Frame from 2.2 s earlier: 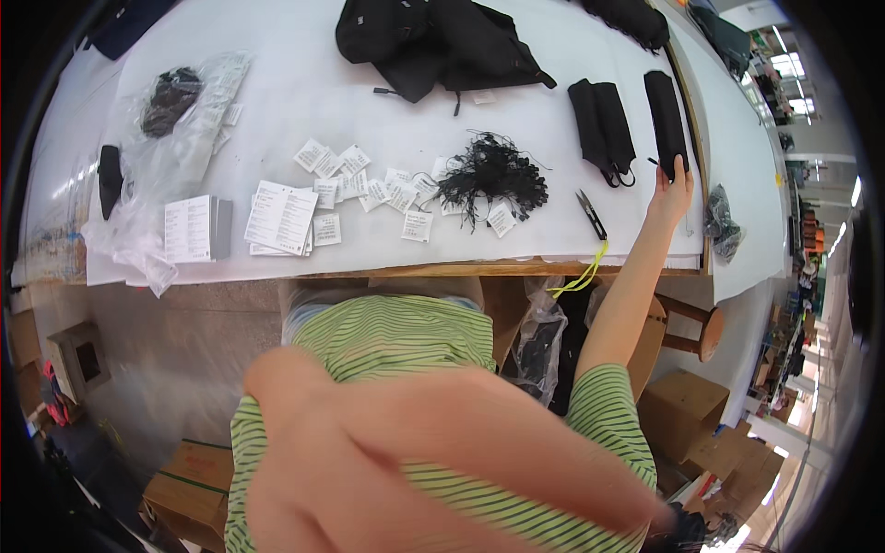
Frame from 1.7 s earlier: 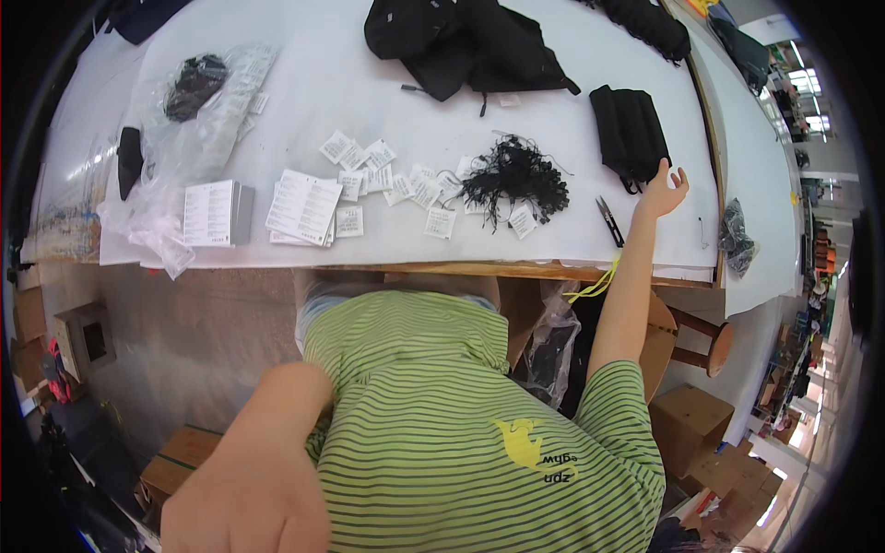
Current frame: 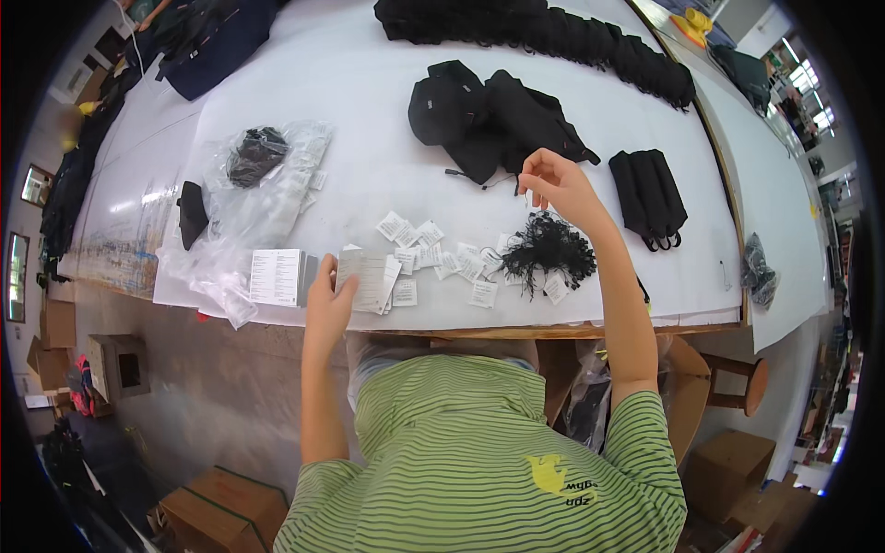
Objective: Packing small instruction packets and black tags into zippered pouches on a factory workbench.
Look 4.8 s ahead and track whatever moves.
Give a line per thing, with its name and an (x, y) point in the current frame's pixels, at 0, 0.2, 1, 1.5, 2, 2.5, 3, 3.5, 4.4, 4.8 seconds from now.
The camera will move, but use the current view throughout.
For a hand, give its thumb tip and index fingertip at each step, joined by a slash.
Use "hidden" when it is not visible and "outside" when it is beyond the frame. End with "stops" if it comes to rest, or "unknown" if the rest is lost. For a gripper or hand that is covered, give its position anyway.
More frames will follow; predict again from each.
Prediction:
black zippered pouch: (425, 122) (425, 122) (425, 122) (425, 122) (425, 122) (425, 122) (425, 122) (413, 112) (430, 233) (425, 248)
black and white hang tag cards: (362, 276) (379, 288) (415, 305) (421, 310) (426, 318) (445, 353) (470, 330) (496, 341) (488, 308) (468, 281)
black tag string: (527, 205) (501, 211) (497, 220) (447, 300) (448, 298) (459, 329) (488, 316) (517, 342) (499, 298) (483, 298)
left hand: (354, 277)/(344, 270) (369, 284)/(358, 268) (442, 317)/(408, 275) (434, 309)/(436, 291) (439, 315)/(435, 302) (448, 326)/(450, 325) (474, 228)/(470, 223) (402, 110)/(396, 98) (453, 304)/(460, 293) (434, 309)/(431, 299)
right hand: (522, 180)/(527, 181) (514, 201)/(520, 199) (507, 211)/(512, 209) (451, 307)/(458, 297) (454, 302)/(460, 294) (464, 335)/(467, 328) (490, 331)/(492, 330) (516, 351)/(518, 349) (497, 307)/(500, 304) (450, 307)/(452, 300)

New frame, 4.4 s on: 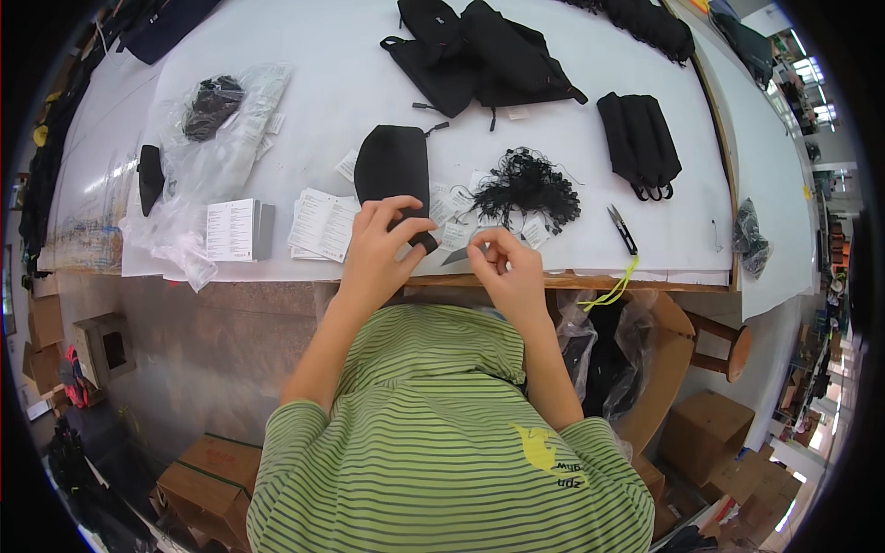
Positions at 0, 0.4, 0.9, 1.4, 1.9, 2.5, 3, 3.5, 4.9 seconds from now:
black zippered pouch: (393, 173) (387, 189) (390, 197) (385, 197) (388, 195) (388, 195) (388, 195) (417, 210) (435, 208)
black and white hang tag cards: (459, 254) (435, 225) (440, 256) (429, 288) (448, 286) (449, 278) (451, 289) (507, 288) (497, 268)
black tag string: (472, 243) (453, 244) (425, 244) (416, 260) (436, 260) (437, 259) (439, 272) (489, 259) hidden
left hand: (421, 251)/(427, 238) (398, 257)/(394, 245) (394, 243)/(390, 241) (407, 247)/(407, 243) (424, 262)/(422, 261) (426, 260)/(423, 261) (434, 272)/(426, 262) (409, 191)/(444, 188) (417, 220)/(419, 209)
right hand: (470, 253)/(473, 251) (415, 255)/(418, 247) (467, 241)/(462, 231) (423, 277)/(431, 271) (441, 255)/(443, 256) (444, 254)/(444, 254) (442, 272)/(445, 273) (516, 260)/(512, 259) (499, 289)/(492, 271)

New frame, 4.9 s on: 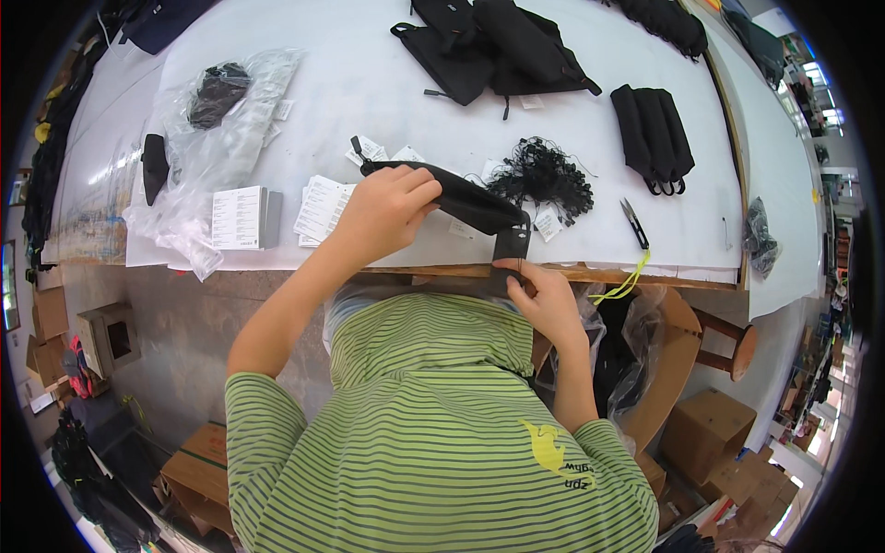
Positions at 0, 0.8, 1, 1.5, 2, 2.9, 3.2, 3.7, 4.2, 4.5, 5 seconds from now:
black zippered pouch: (449, 196) (451, 227) (451, 223) (454, 223) (447, 222) (452, 227) (434, 229) (439, 232) (422, 196) (409, 182) (435, 205)
black and white hang tag cards: (509, 259) (581, 196) (603, 193) (625, 200) (501, 190) hidden hidden hidden hidden hidden hidden
black tag string: hidden (554, 242) (559, 232) (570, 224) hidden hidden hidden hidden hidden hidden hidden
small white packet: hidden hidden hidden hidden hidden (407, 161) (406, 161) (445, 173) hidden hidden hidden
left hand: (430, 209)/(432, 197) (434, 247)/(437, 232) (431, 242)/(435, 229) (433, 240)/(435, 227) (433, 246)/(441, 224) (444, 236)/(443, 224) (400, 147)/(388, 136) (434, 185)/(428, 169) (394, 208)/(366, 180) (414, 194)/(402, 171) (435, 208)/(429, 186)
right hand: (511, 281)/(504, 262) (589, 225)/(581, 208) (593, 220)/(593, 195) (600, 218)/(608, 192) (517, 229)/(497, 211) (487, 259)/(490, 240) (486, 262)/(489, 250) (496, 248)/(496, 237) (491, 238)/(495, 226) (493, 229)/(491, 211) (526, 220)/(516, 206)

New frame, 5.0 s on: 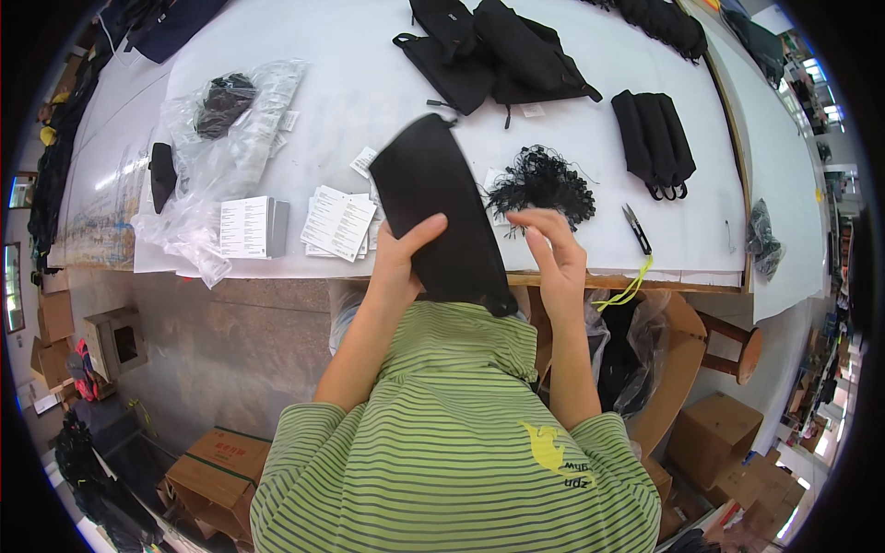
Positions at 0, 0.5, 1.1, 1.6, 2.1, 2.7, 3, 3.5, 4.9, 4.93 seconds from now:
black zippered pouch: (438, 214) (477, 254) (459, 257) (404, 217) (414, 223) (414, 225) (408, 220) (438, 257) (451, 242) (452, 242)
left hand: (439, 218)/(433, 196) (476, 245)/(478, 227) (459, 247)/(462, 227) (401, 202)/(416, 201) (410, 214)/(421, 206) (409, 215)/(426, 211) (400, 209)/(418, 207) (433, 246)/(445, 218) (405, 237)/(398, 218) (410, 240)/(400, 220)
right hand: (528, 228)/(518, 215) (527, 192)/(538, 184) (518, 185)/(520, 172) (456, 279)/(457, 273) (460, 285)/(461, 279) (454, 280)/(457, 274) (452, 299)/(455, 293) (478, 219)/(482, 213) (504, 257)/(504, 235) (504, 258)/(503, 236)

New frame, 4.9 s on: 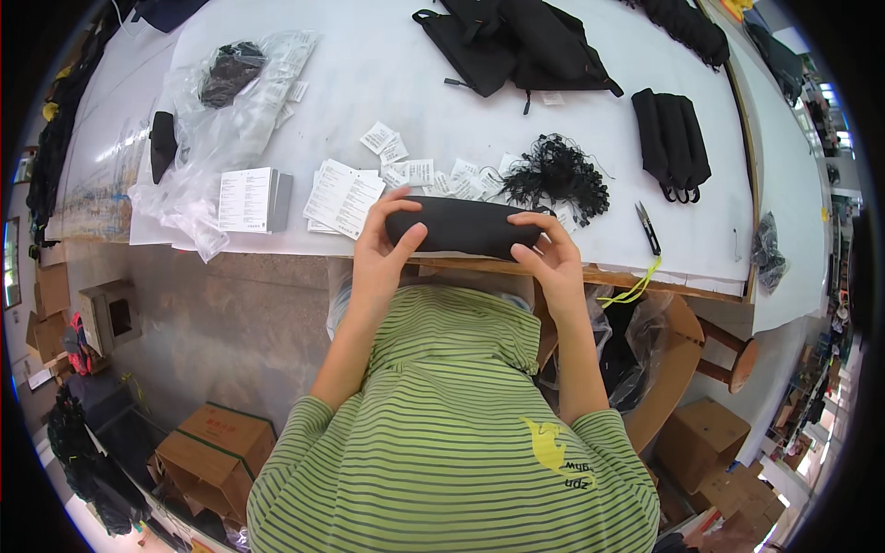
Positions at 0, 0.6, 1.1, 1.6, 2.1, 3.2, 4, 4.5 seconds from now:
black zippered pouch: (462, 227) (456, 223) (498, 227) (741, 137) (702, 141) (709, 141) stops
black and white hang tag cards: hidden hidden hidden (338, 196) (336, 195) (361, 215) (443, 248) (445, 261)
black tag string: hidden hidden hidden hidden hidden (604, 169) (622, 129) (580, 137)
left hand: (418, 222)/(408, 201) (405, 211)/(395, 212) (440, 223)/(429, 214) (347, 206)/(316, 174) (336, 218)/(304, 187) (351, 212)/(344, 198) (457, 270)/(458, 240) (457, 252)/(465, 241)
right hand: (515, 247)/(516, 224) (512, 235)/(525, 203) (543, 248)/(543, 222) (732, 188)/(733, 181) (693, 159)/(692, 161) (610, 172)/(618, 163) (673, 93)/(680, 78) (574, 164)/(583, 145)

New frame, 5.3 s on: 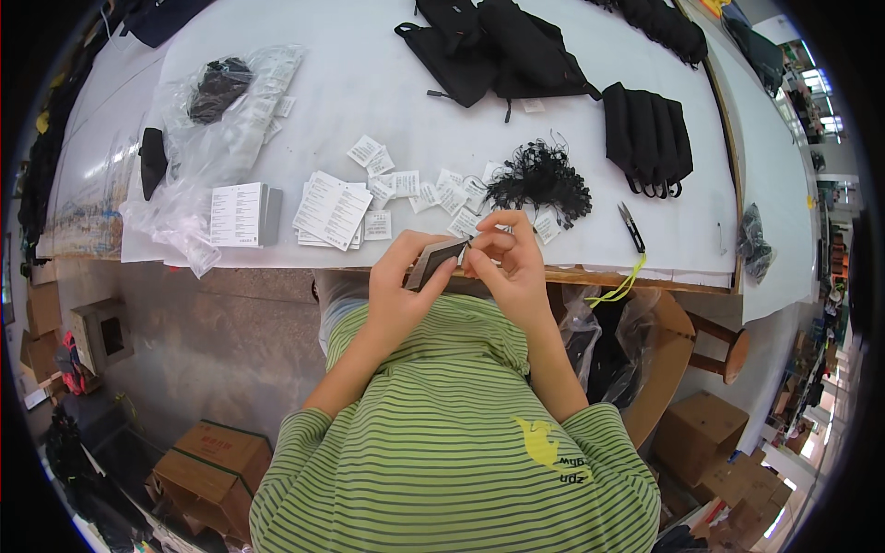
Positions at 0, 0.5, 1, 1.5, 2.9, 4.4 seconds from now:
black zippered pouch with logo: (449, 19) (449, 19) (449, 19) (449, 19) (449, 19) (438, 156)
black and white hang tag cards: (436, 261) (435, 260) (438, 260) (438, 263) (443, 289) hidden
black tag string: (470, 242) (471, 241) (472, 240) (467, 243) (464, 259) (471, 215)
left hand: (450, 261)/(446, 240) (447, 260)/(444, 240) (450, 263)/(447, 240) (448, 262)/(452, 242) (451, 262)/(454, 260) (448, 220)/(456, 203)
right hand: (472, 252)/(482, 228) (470, 259)/(476, 224) (473, 254)/(479, 222) (468, 254)/(473, 226) (464, 269)/(467, 263) (475, 225)/(477, 224)

